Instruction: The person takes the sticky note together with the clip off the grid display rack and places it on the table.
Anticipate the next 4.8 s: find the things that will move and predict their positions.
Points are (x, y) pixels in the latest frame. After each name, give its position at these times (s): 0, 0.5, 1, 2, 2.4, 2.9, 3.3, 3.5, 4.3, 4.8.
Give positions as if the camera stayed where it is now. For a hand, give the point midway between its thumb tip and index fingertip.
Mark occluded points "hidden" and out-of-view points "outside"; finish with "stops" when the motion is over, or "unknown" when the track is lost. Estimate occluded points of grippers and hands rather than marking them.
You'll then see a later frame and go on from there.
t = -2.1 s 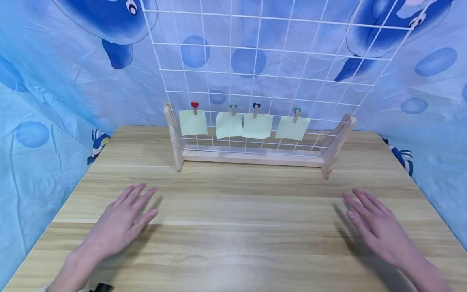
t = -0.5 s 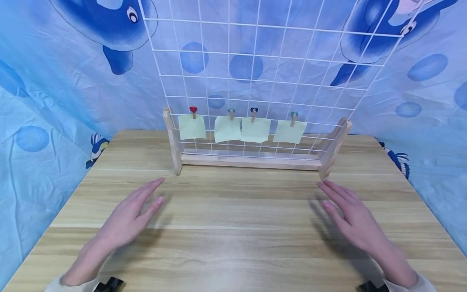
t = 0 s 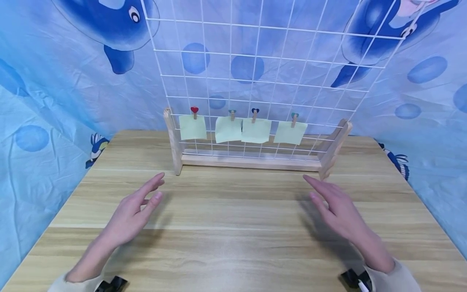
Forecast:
left hand: (155, 184) (156, 179) (158, 176) (163, 169) (168, 162) (170, 157) (172, 151) (173, 150) (171, 142) (169, 139)
right hand: (305, 186) (295, 179) (289, 173) (275, 169) (265, 166) (255, 162) (246, 157) (243, 156) (222, 140) (209, 132)

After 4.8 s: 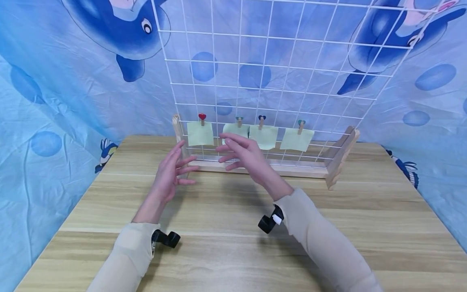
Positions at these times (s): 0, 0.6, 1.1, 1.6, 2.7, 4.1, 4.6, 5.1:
wooden clip with red heart: (202, 118) (202, 118) (202, 118) (202, 118) (200, 117) (200, 116) (199, 113) (201, 109)
left hand: (177, 144) (177, 139) (178, 136) (179, 134) (190, 135) (184, 137) stops
right hand: (217, 138) (209, 125) (206, 116) (202, 111) (194, 113) (194, 114) (193, 110) (195, 106)

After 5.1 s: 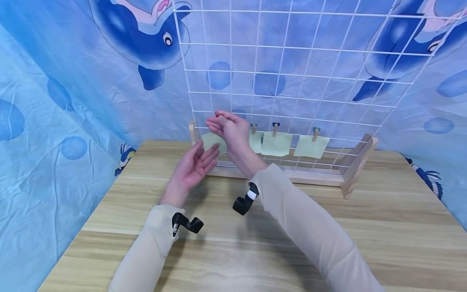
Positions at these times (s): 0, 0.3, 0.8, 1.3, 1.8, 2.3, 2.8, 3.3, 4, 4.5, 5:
pale green sticky note: (214, 142) (217, 144) (223, 152) (225, 160) (220, 170) (214, 176) (214, 180) (209, 186) (210, 191) (216, 202) (218, 206)
wooden clip with red heart: (217, 115) hidden hidden hidden (293, 165) (317, 179) (329, 185) (337, 191) (349, 199) hidden hidden
left hand: (197, 145) (197, 148) (199, 154) (198, 163) (189, 173) (185, 175) (179, 181) (177, 185) stops
right hand: (212, 113) (219, 116) (243, 127) (266, 145) (288, 164) (312, 178) (326, 185) (338, 192) (350, 198) stops

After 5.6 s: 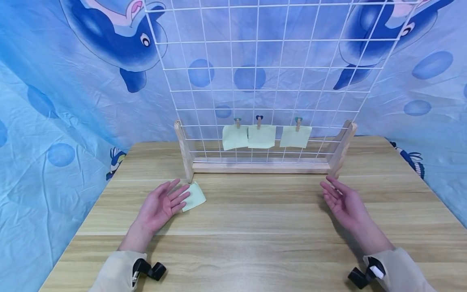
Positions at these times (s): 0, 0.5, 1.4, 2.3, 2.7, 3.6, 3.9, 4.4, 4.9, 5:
left hand: (169, 183) (174, 178) (190, 166) (204, 159) (208, 157) (215, 151) (217, 149) (221, 147) stops
right hand: (329, 179) (319, 176) (297, 168) (273, 162) (262, 160) (244, 137) (240, 131) (236, 121) (233, 119) (233, 119)

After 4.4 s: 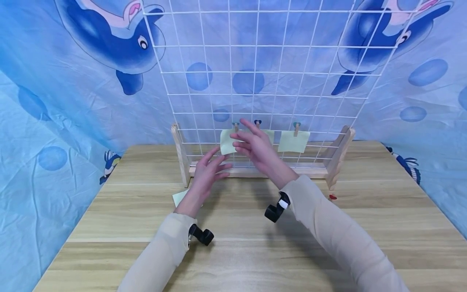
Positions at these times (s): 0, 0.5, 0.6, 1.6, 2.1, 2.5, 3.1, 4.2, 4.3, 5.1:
pale green sticky note: (229, 141) (229, 141) (229, 141) (230, 142) (230, 142) (231, 143) (229, 150) (228, 165) (229, 166) (229, 176)
wooden clip with teal heart: (236, 127) (236, 127) (236, 127) (237, 125) (237, 124) (239, 123) (247, 126) (254, 147) (254, 150) (262, 166)
left hand: (219, 151) (221, 150) (221, 151) (222, 152) (222, 152) (221, 155) (217, 162) (216, 177) (216, 178) (214, 188)
right hand: (235, 125) (232, 123) (231, 123) (231, 123) (232, 122) (234, 122) (242, 125) (248, 149) (248, 153) (258, 168)

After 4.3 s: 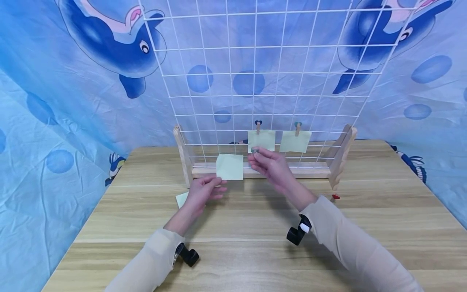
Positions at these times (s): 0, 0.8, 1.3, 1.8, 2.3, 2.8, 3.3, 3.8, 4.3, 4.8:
pale green sticky note: (230, 167) (230, 177) (230, 183) (233, 190) (230, 192) (227, 194) stops
wooden clip with teal heart: (255, 151) (264, 166) (275, 173) (290, 181) (304, 189) (310, 194) (315, 196) hidden hidden hidden
left hand: (218, 179) (217, 189) (217, 195) (219, 201) (216, 203) (212, 204) (211, 205) (209, 207) stops
right hand: (249, 153) (260, 168) (271, 175) (286, 179) (302, 186) (309, 190) (314, 191) (313, 191) (308, 189) (304, 186)

